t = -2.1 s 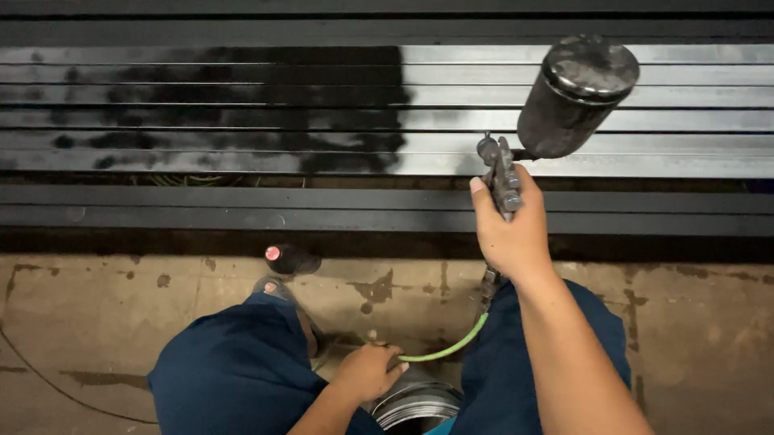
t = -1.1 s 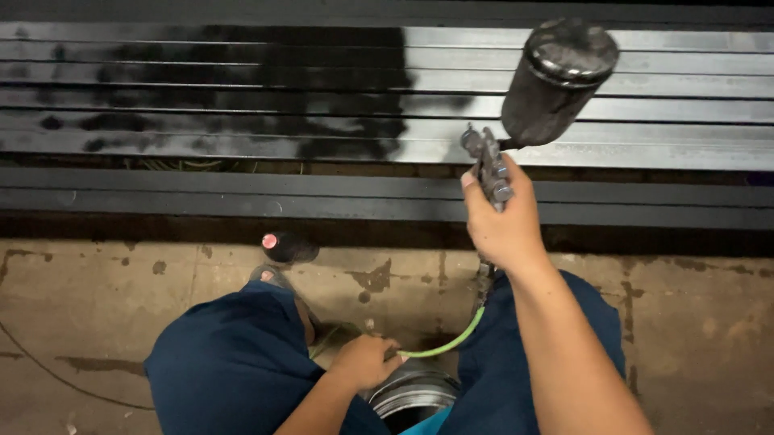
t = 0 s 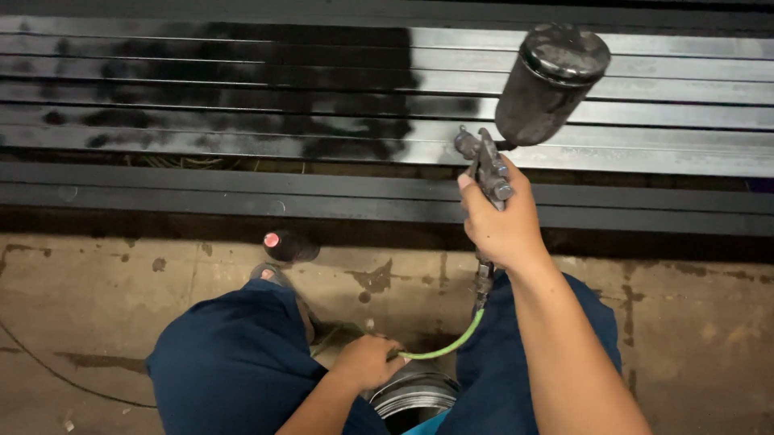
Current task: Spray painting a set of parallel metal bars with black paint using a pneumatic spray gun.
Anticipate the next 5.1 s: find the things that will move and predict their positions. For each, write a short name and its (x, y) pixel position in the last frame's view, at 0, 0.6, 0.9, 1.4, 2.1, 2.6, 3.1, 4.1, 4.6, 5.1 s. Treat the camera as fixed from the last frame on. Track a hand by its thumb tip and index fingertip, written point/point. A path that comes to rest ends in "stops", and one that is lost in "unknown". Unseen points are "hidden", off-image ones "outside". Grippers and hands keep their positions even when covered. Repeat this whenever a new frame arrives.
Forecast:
metal spray gun with black cup: (503, 147) (499, 145) (525, 146) (520, 142) (476, 125) (526, 125) (500, 125) (509, 123) (477, 113) (509, 112)
green air hose: (451, 347) (454, 345) (461, 343) (458, 342) (450, 333) (462, 335) (461, 334) (463, 330) (450, 323) (458, 318)
left hand: (411, 357)/(399, 347) (409, 357)/(399, 348) (412, 356)/(402, 349) (414, 355)/(401, 348) (419, 357)/(399, 366) (424, 352)/(409, 345) (424, 353)/(407, 347) (423, 350)/(408, 347) (421, 346)/(402, 350) (422, 344)/(405, 339)
right hand: (464, 175)/(472, 186) (463, 171)/(468, 178) (486, 169)/(491, 176) (482, 163)/(482, 160) (440, 152)/(453, 163) (489, 150)/(492, 161) (462, 156)/(473, 167) (475, 151)/(481, 157) (444, 143)/(456, 150) (471, 139)/(480, 141)

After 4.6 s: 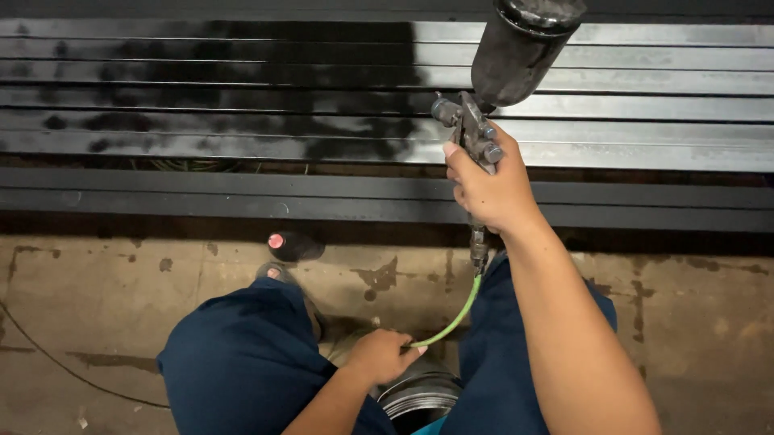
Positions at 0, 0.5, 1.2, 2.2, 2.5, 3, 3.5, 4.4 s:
metal spray gun with black cup: (481, 112) (515, 111) (536, 109) (479, 102) (502, 98) (550, 93) (550, 96) (528, 97)
green air hose: (456, 323) (464, 318) (468, 316) (453, 310) (458, 308) (474, 308) (478, 312) (478, 318)
left hand: (426, 347)/(408, 350) (428, 345)/(410, 339) (429, 342)/(412, 336) (425, 342)/(406, 350) (424, 337)/(408, 333) stops
right hand: (448, 144)/(460, 151) (476, 139)/(485, 140) (498, 135)/(501, 143) (446, 129)/(453, 123) (467, 123)/(476, 127) (512, 119)/(517, 124) (512, 122)/(520, 126) (491, 125)/(503, 133)

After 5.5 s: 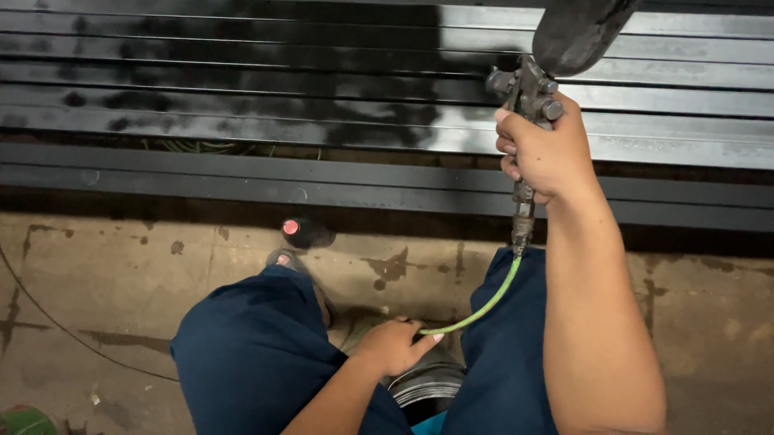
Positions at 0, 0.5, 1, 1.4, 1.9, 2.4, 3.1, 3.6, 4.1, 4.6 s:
metal spray gun with black cup: (538, 83) (570, 79) (534, 74) (514, 72) (528, 70) (561, 71) (535, 93) (554, 105) (593, 120) (545, 117)
green air hose: (485, 309) (487, 302) (482, 301) (472, 298) (472, 294) (481, 293) (498, 323) (503, 332) (514, 340) (504, 340)
left hand: (443, 333)/(420, 327) (441, 329)/(419, 322) (438, 330)/(416, 334) (435, 328)/(413, 324) (434, 326)/(412, 321) (435, 324)/(413, 321) (450, 351)/(426, 341) (452, 355)/(432, 348) stops
right hand: (500, 112)/(515, 120) (528, 105)/(539, 113) (499, 106)/(515, 119) (480, 99)/(496, 114) (489, 98)/(502, 106) (521, 95)/(528, 101) (498, 118)/(518, 136) (516, 131)/(530, 144) (549, 144)/(559, 155) (507, 145)/(534, 157)

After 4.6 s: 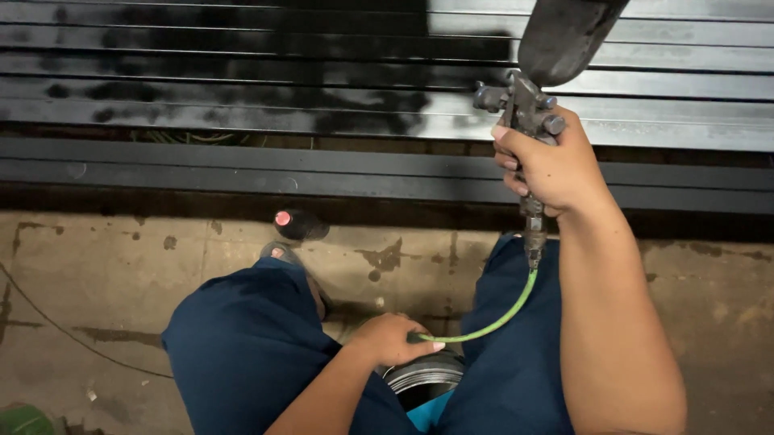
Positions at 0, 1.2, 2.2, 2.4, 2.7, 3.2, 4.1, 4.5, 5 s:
metal spray gun with black cup: (532, 99) (543, 88) (543, 81) (520, 88) (506, 109) (572, 120) (576, 121) (527, 113) (552, 116)
green air hose: (496, 325) (493, 316) (492, 311) (491, 316) (500, 334) (523, 356) (522, 357) (509, 355) (519, 355)
left hand: (444, 344)/(426, 339) (443, 338)/(421, 330) (442, 338)/(420, 330) (442, 340)/(420, 331) (446, 353)/(426, 343) (446, 364)/(429, 352) (435, 366)/(422, 354) stops
right hand: (495, 128)/(522, 139) (506, 114)/(524, 126) (502, 110)/(521, 124) (482, 116)/(508, 131) (474, 141)/(484, 150) (531, 149)/(563, 162) (535, 148)/(551, 155) (491, 142)/(521, 151) (516, 144)/(523, 149)

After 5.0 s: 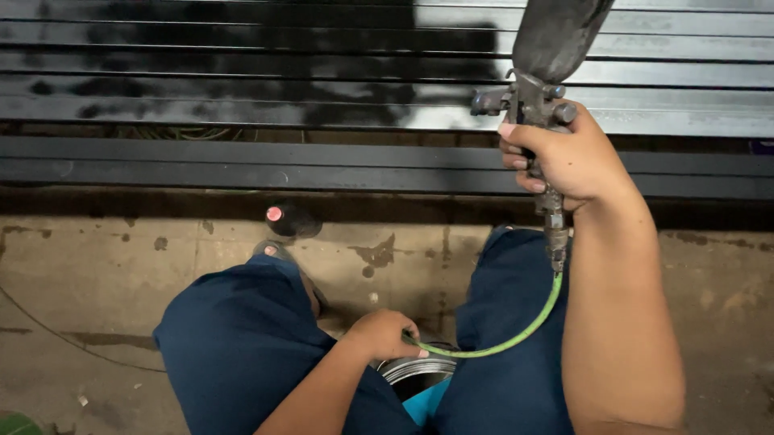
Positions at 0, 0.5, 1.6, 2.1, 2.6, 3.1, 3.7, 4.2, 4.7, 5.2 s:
metal spray gun with black cup: (536, 99) (597, 106) (580, 90) (514, 86) (524, 91) (577, 102) (523, 96) (504, 84) (551, 87) (533, 113)
green air hose: (512, 342) (523, 344) (515, 331) (497, 328) (502, 330) (512, 335) (501, 331) (490, 323) (500, 322) (499, 342)
right hand: (502, 129)/(509, 133) (552, 129)/(581, 146) (539, 116)/(567, 125) (484, 117)/(489, 116) (489, 116)/(517, 125) (538, 125)/(561, 142) (489, 125)/(502, 129) (471, 109)/(489, 114) (515, 111)/(538, 129) (496, 143)/(500, 146)

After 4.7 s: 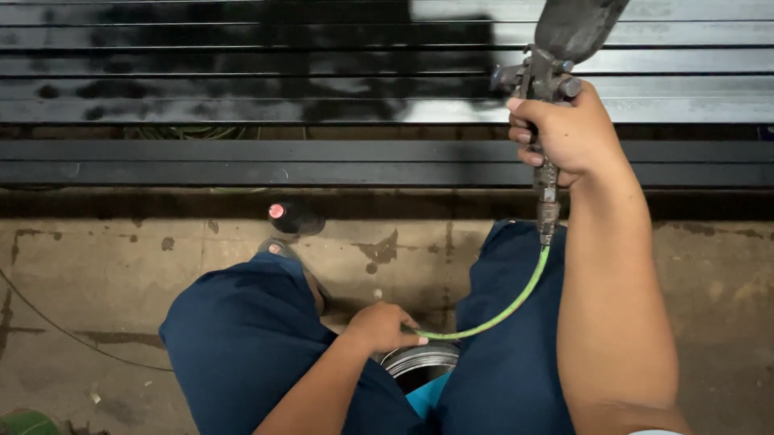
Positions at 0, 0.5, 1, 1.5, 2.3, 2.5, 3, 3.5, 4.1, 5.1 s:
metal spray gun with black cup: (547, 76) (529, 103) (506, 106) (578, 117) (525, 107) (505, 107) (536, 110) (555, 119) (554, 125) (589, 127)
green air hose: (503, 315) (503, 335) (496, 339) (515, 344) (499, 342) (496, 341) (502, 342) (510, 347) (509, 353) (514, 349)
right hand: (512, 102)/(535, 119) (493, 134)/(498, 136) (471, 136)/(477, 147) (537, 151)/(540, 156) (495, 141)/(491, 154) (475, 142)/(470, 153) (501, 137)/(501, 147) (517, 156)/(515, 162) (515, 156)/(516, 170) (546, 153)/(566, 162)

